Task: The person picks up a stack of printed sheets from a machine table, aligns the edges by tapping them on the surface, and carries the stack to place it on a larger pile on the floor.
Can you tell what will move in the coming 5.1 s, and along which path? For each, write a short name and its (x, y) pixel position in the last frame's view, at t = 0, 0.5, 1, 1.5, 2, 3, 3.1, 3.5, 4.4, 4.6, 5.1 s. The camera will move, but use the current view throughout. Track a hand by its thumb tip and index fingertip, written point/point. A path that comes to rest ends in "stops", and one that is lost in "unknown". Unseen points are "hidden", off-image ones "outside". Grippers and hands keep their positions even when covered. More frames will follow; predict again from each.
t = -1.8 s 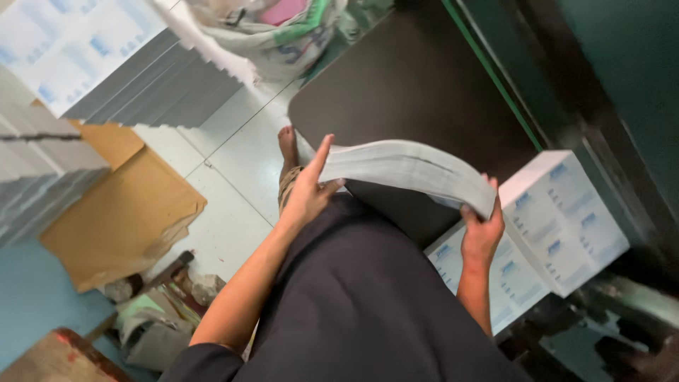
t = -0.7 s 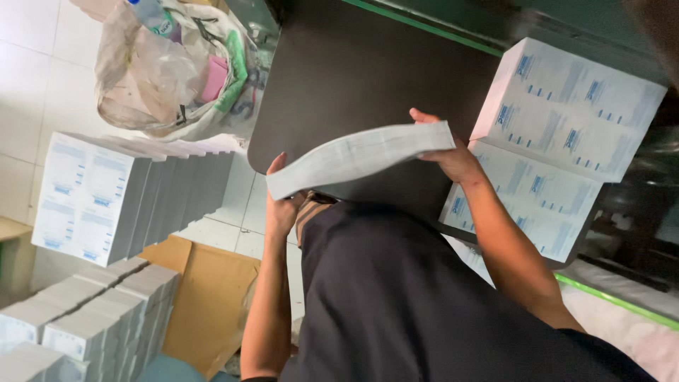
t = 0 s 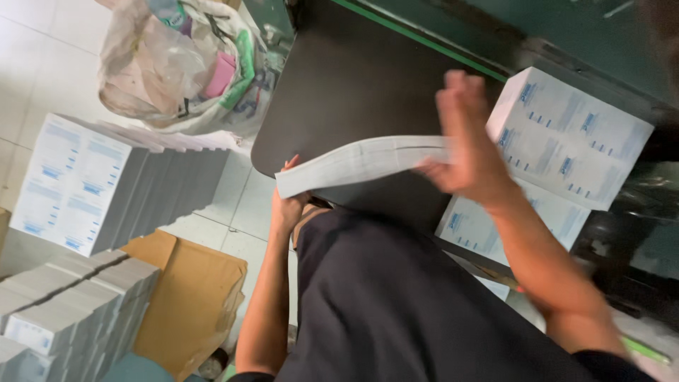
stack of printed sheets: (363, 159) (329, 152) (338, 139) (328, 165) (338, 180) (344, 204) (345, 200) (351, 194) (359, 176) (354, 183) (335, 184)
left hand: (309, 202)/(298, 165) (292, 177)/(245, 136) (314, 147)/(312, 158) (316, 163)/(311, 155) (327, 176)/(308, 143) (301, 229)/(263, 167) (305, 226)/(269, 166) (294, 227)/(275, 180) (314, 197)/(301, 153) (309, 202)/(301, 161) (313, 204)/(306, 165)
right hand: (425, 161)/(438, 101) (386, 185)/(380, 143) (351, 155)/(368, 153) (349, 171)/(367, 167) (350, 185)/(362, 185) (385, 231)/(413, 199) (385, 232)/(414, 205) (391, 238)/(405, 222) (365, 213)/(391, 178) (369, 224)/(393, 187) (340, 229)/(328, 160)

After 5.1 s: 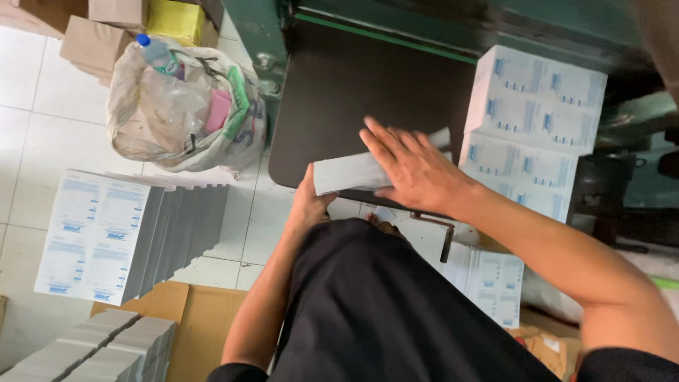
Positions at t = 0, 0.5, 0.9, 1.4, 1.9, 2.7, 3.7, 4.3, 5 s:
stack of printed sheets: (361, 170) (381, 158) (362, 183) (381, 157) (384, 151) (381, 162) (534, 176) (542, 177) (536, 181)
left hand: (339, 198)/(325, 165) (322, 192)/(284, 157) (324, 178)/(318, 172) (327, 182)/(306, 151) (324, 178)/(314, 140) (321, 189)/(314, 159) (491, 173)/(483, 175) (508, 173)/(476, 186) (487, 179)/(471, 189)
right hand: (378, 204)/(361, 139) (443, 173)/(468, 136) (401, 187)/(417, 180) (422, 186)/(439, 166) (430, 174)/(448, 139) (437, 194)/(443, 185) (585, 197)/(582, 197) (600, 201)/(583, 211) (529, 157)/(559, 137)

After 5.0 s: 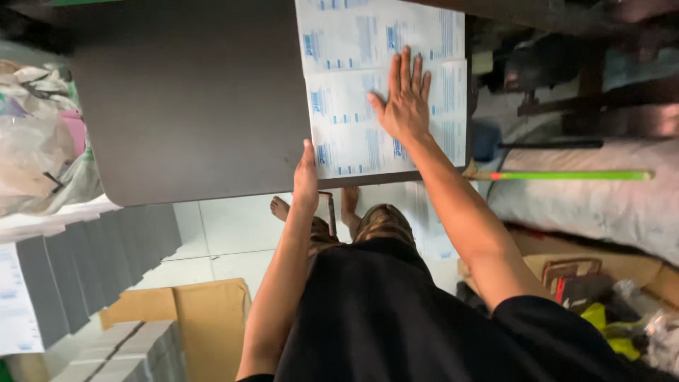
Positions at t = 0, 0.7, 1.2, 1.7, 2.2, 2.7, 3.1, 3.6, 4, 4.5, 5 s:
stack of printed sheets: (384, 120) (367, 118) (243, 161) (232, 199) (218, 133) (208, 139) (217, 133) (232, 127) (231, 128) (174, 273) (226, 245)
left hand: (307, 143)/(321, 150) (296, 170)/(286, 152) (184, 224)/(181, 214) (143, 229)/(160, 219) (132, 213)/(85, 176) (113, 205)/(64, 160) (122, 188)/(72, 154) (136, 201)/(74, 153) (145, 198)/(123, 169) (128, 358)/(132, 344) (201, 289)/(209, 285)
right hand: (371, 92)/(401, 53) (410, 141)/(425, 127) (274, 174)/(301, 154) (239, 195)/(283, 186) (251, 171)/(262, 137) (229, 161)/(232, 108) (245, 159)/(255, 118) (266, 143)/(282, 117) (273, 147)/(272, 124) (134, 256)/(130, 244) (194, 233)/(198, 226)

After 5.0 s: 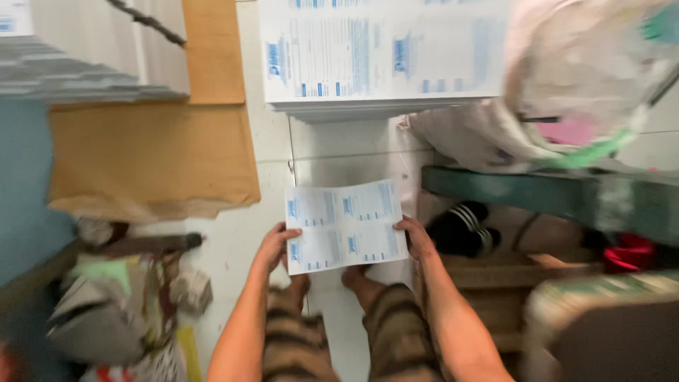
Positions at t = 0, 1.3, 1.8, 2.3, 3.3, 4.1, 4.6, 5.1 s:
stack of printed sheets: (346, 226) (347, 141) stops
left hand: (306, 230)/(299, 221) (290, 173)/(275, 176) unknown
right hand: (391, 225)/(388, 211) (412, 180)/(425, 179) outside outside outside outside outside outside

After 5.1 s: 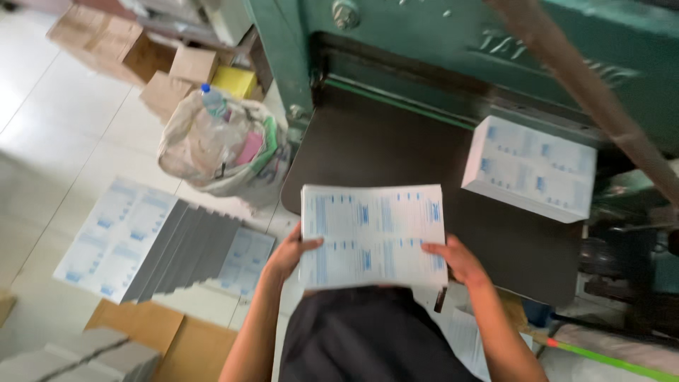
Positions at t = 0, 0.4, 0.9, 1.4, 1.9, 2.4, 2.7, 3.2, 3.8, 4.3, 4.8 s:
stack of printed sheets: (373, 236) (374, 217) (383, 191) (380, 182) (383, 179) (385, 192) (389, 185) (391, 178) (379, 184) (385, 179) (380, 174)
left hand: (330, 251)/(318, 223) (374, 226)/(355, 224) (342, 228)/(311, 195) (335, 219)/(314, 183) (341, 212)/(332, 190) (331, 223)/(313, 186) (332, 217)/(326, 180) (346, 216)/(335, 195) (335, 207)/(314, 174) (337, 202)/(324, 181) (342, 215)/(320, 193)
right hand: (418, 253)/(419, 242) (385, 223)/(398, 224) (432, 228)/(441, 203) (430, 203)/(439, 166) (444, 215)/(444, 189) (436, 211)/(446, 179) (432, 206)/(442, 181) (438, 205)/(449, 189) (424, 197)/(432, 164) (436, 191)/(445, 163) (428, 190)/(440, 161)

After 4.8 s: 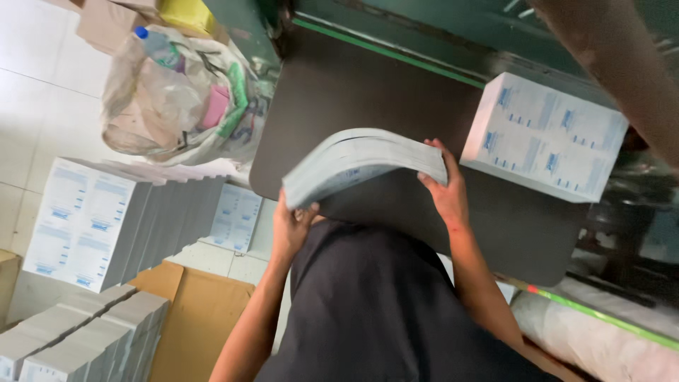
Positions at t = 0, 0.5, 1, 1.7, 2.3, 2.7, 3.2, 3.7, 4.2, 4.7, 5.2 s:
stack of printed sheets: (364, 157) (357, 175) (366, 166) (361, 177) (360, 161) (362, 168) (333, 169) (335, 160) (340, 183) (334, 203) (337, 212)
left hand: (318, 210)/(292, 183) (305, 214)/(274, 186) (311, 215)/(289, 183) (312, 204)/(287, 167) (309, 197)/(286, 166) (306, 206)/(296, 170) (300, 188)/(285, 158) (314, 167)/(315, 175) (316, 190)/(295, 167) (317, 205)/(294, 180) (320, 205)/(306, 201)
right hand: (418, 182)/(435, 145) (427, 203)/(440, 177) (428, 186)/(443, 164) (410, 192)/(417, 154) (414, 186)/(417, 147) (415, 172)/(441, 120) (382, 187)/(372, 155) (349, 171)/(359, 171) (347, 181)/(361, 180) (348, 193)/(369, 167) (349, 201)/(369, 198)

